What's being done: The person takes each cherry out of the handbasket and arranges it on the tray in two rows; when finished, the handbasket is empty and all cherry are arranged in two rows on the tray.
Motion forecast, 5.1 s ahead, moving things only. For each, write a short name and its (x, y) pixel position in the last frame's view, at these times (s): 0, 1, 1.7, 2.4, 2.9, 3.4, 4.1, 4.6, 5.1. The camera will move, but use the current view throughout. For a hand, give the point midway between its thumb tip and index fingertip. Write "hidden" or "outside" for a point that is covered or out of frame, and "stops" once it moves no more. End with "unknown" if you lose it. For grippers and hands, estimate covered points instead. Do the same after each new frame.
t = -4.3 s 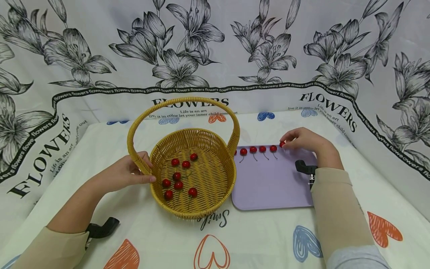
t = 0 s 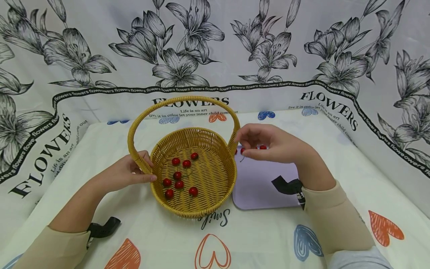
red cherry: (193, 191) (193, 191) (200, 185) (241, 145) (269, 126) (294, 135) (296, 147) stops
right hand: (236, 150) (187, 192) (194, 189) (236, 147) (264, 126) (290, 135) (291, 147) (288, 129) (270, 125)

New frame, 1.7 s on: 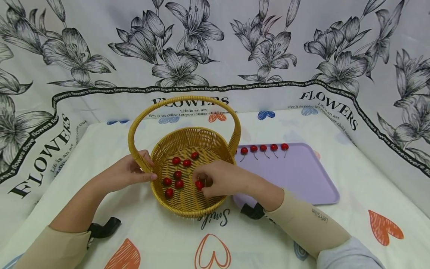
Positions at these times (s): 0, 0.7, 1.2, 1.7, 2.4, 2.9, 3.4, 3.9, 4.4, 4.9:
red cherry: (200, 185) (241, 145) (268, 125) (294, 134) (296, 147) stops
right hand: (194, 189) (236, 147) (264, 126) (289, 135) (291, 147) (288, 129) (270, 125) (247, 145) (206, 164) (192, 162)

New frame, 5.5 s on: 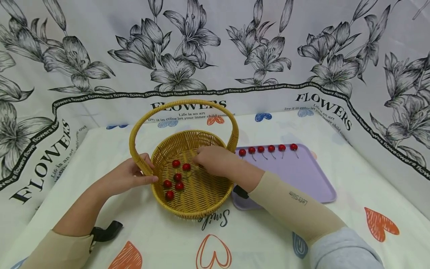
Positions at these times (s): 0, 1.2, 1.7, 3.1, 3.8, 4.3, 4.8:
red cherry: hidden (232, 153) (242, 152) (234, 164) stops
right hand: (194, 167) (228, 155) (239, 154) (238, 143) (212, 148) (180, 183) (177, 196)

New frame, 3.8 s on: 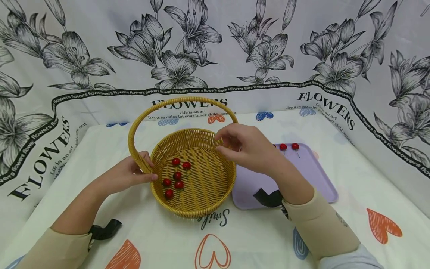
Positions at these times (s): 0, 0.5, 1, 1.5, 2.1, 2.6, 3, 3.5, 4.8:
red cherry: (179, 185) (179, 185) (181, 189) (186, 187) (211, 160) (246, 137) (244, 150) (243, 161) (244, 162)
right hand: (212, 147) (180, 182) (176, 194) (180, 190) (205, 161) (241, 141) (241, 151) (240, 164) (232, 142)

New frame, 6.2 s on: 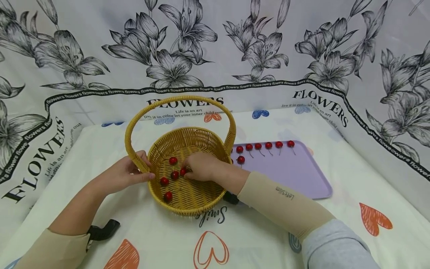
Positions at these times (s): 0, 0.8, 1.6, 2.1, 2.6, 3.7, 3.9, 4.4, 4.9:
red cherry: (184, 171) (212, 163) (253, 158) stops
right hand: (178, 174) (208, 166) (250, 160) (252, 158) (252, 160) (249, 162) (250, 161) (252, 153) (253, 138)

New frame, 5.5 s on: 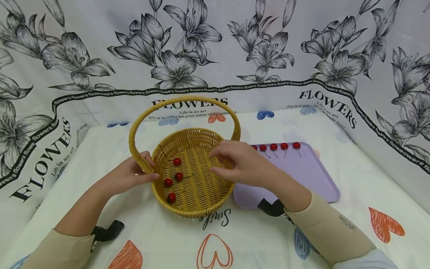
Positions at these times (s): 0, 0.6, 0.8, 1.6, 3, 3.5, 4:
red cherry: (171, 197) hidden hidden (185, 183) (269, 157) stops
right hand: (205, 167) (168, 200) (170, 201) (179, 186) (264, 158) (264, 160) (262, 145)

